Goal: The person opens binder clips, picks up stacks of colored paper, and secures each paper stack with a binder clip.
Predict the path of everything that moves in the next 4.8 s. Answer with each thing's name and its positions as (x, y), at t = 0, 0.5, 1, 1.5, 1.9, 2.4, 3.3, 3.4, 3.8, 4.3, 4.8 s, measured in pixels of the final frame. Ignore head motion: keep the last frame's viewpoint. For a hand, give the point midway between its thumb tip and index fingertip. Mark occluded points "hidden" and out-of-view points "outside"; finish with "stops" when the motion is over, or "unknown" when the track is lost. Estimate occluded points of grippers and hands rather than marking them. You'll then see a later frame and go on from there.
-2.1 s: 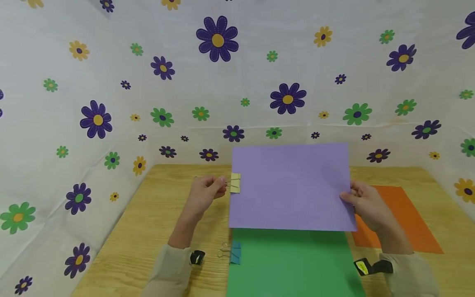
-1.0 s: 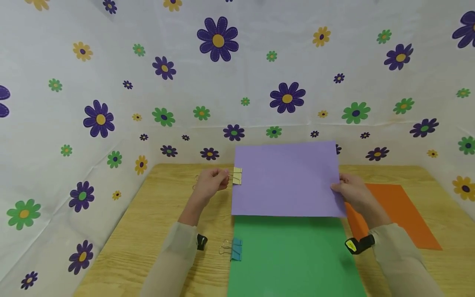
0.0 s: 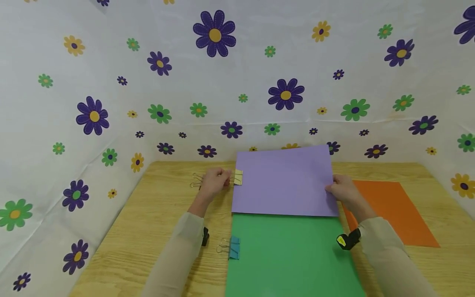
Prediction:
left hand: (223, 174) (224, 173) (225, 174) (227, 174) (228, 175) (225, 176) (223, 178) (223, 179) (224, 178) (220, 174) (212, 165)

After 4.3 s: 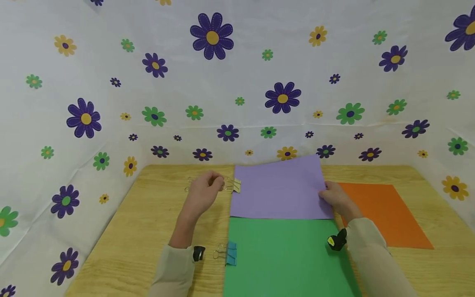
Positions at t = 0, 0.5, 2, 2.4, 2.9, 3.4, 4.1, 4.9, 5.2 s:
left hand: (217, 177) (209, 169) (208, 176) (209, 177) (209, 179) (214, 180) (223, 183) (220, 190) (220, 190)
right hand: (308, 187) (308, 187) (311, 185) (313, 183) (309, 186) (295, 186) (298, 188) (337, 179) (352, 182)

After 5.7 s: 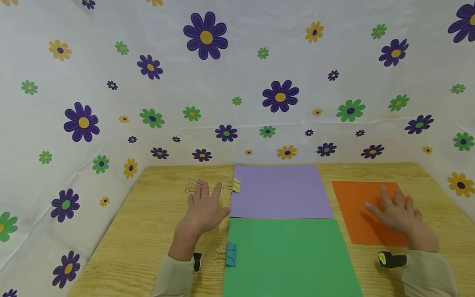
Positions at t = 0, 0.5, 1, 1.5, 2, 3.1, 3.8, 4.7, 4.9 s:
pink binder clip: (201, 182) (201, 182) (201, 182) (201, 182) (201, 182) (201, 182) (202, 189) (201, 209) (201, 211)
right hand: (359, 191) (362, 199) stops

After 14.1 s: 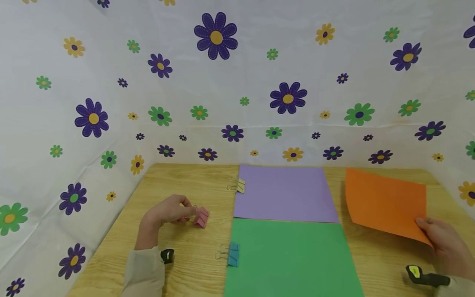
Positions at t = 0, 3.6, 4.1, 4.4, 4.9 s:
pink binder clip: (201, 217) (203, 181) (204, 181) stops
left hand: (190, 208) (191, 186) (194, 184) stops

